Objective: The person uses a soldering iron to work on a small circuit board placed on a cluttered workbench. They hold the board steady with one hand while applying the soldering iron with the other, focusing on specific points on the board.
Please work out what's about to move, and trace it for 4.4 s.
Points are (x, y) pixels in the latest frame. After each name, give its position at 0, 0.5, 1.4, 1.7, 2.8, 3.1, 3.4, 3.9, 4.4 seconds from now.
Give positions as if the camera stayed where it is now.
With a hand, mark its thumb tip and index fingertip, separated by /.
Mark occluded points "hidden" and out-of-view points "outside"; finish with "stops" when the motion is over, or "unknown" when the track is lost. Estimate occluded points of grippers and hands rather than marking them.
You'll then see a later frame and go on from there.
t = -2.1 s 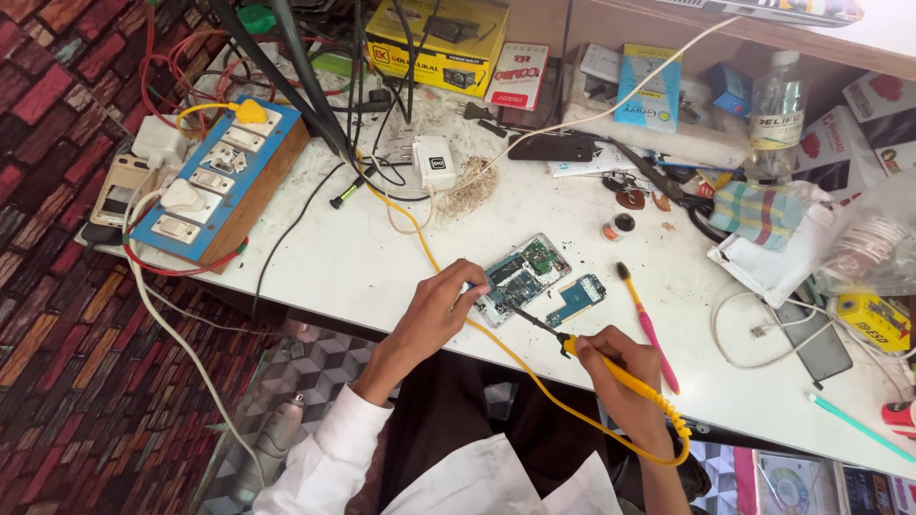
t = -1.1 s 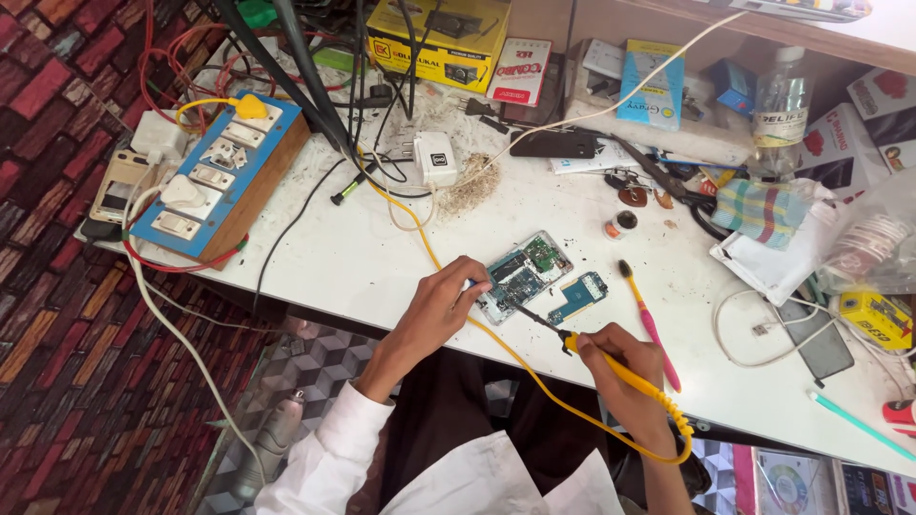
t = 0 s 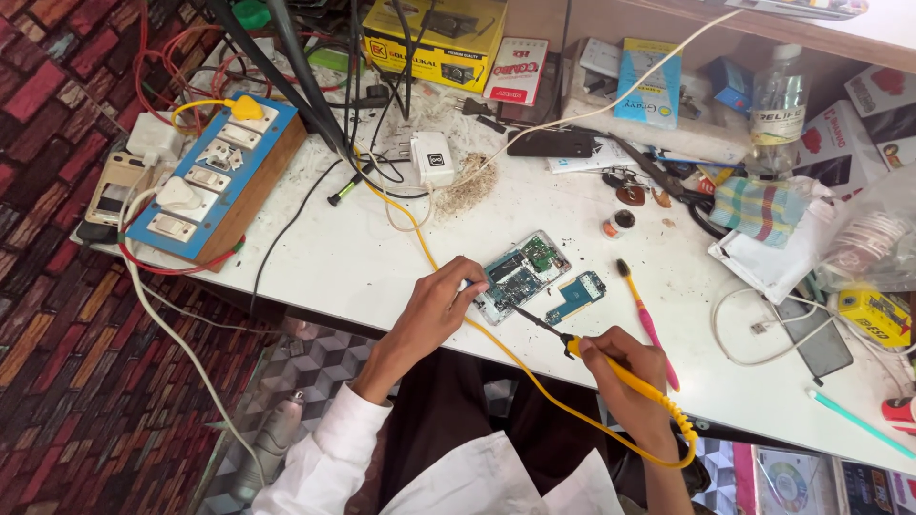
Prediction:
yellow soldering iron: (593, 356) (610, 349) (629, 327) (628, 326) (623, 320) (613, 310) (604, 301) (602, 301) (610, 300)
small white-capped screwdriver: (468, 283) (467, 286) (470, 285) (469, 285) (474, 276) (485, 284) (499, 303) (495, 304) (491, 303)
blue phone circuit board with components: (511, 286) (511, 286) (511, 286) (514, 287) (526, 274) stops
left hand: (485, 287)/(481, 282) (484, 289)/(480, 283) (487, 287)/(482, 281) (487, 286)/(482, 281) (494, 276)/(487, 271) (502, 285)/(500, 277) (519, 306)/(512, 298) (515, 306)/(509, 300) (510, 305)/(505, 298)
right hand: (585, 345)/(588, 353) (605, 337)/(605, 344) (622, 314)/(617, 326) (621, 314)/(617, 324) (617, 308)/(613, 318) (608, 300)/(603, 309) (598, 287)/(595, 299) (597, 288)/(594, 300) (606, 290)/(600, 298)

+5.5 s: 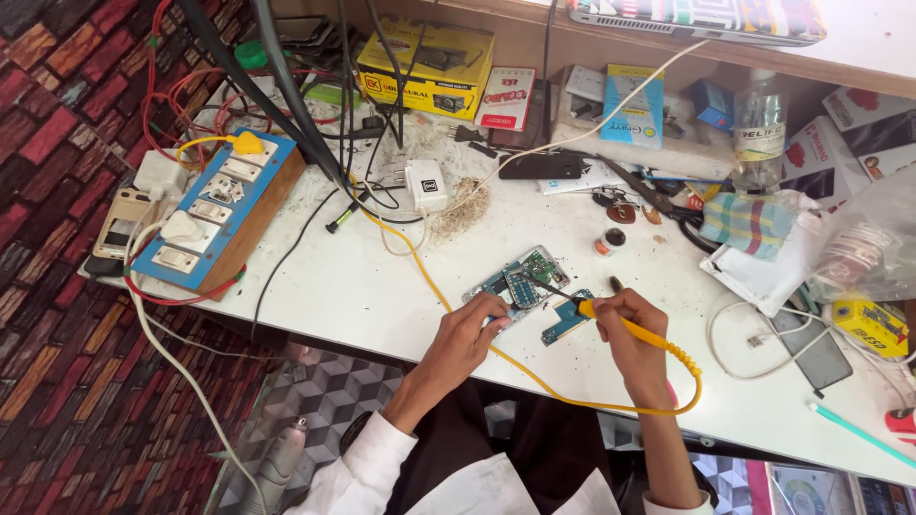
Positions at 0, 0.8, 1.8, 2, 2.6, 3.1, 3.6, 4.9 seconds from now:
yellow soldering iron: (604, 315) (599, 314) (614, 341) (611, 338) (599, 322) (601, 312) (600, 304) (610, 297)
right hand: (599, 306)/(594, 312) (593, 301)/(590, 315) (609, 329)/(607, 337) (607, 327)/(605, 333) (590, 311)/(601, 325) (596, 302)/(605, 316) (594, 296)/(599, 309) (605, 288)/(616, 306)

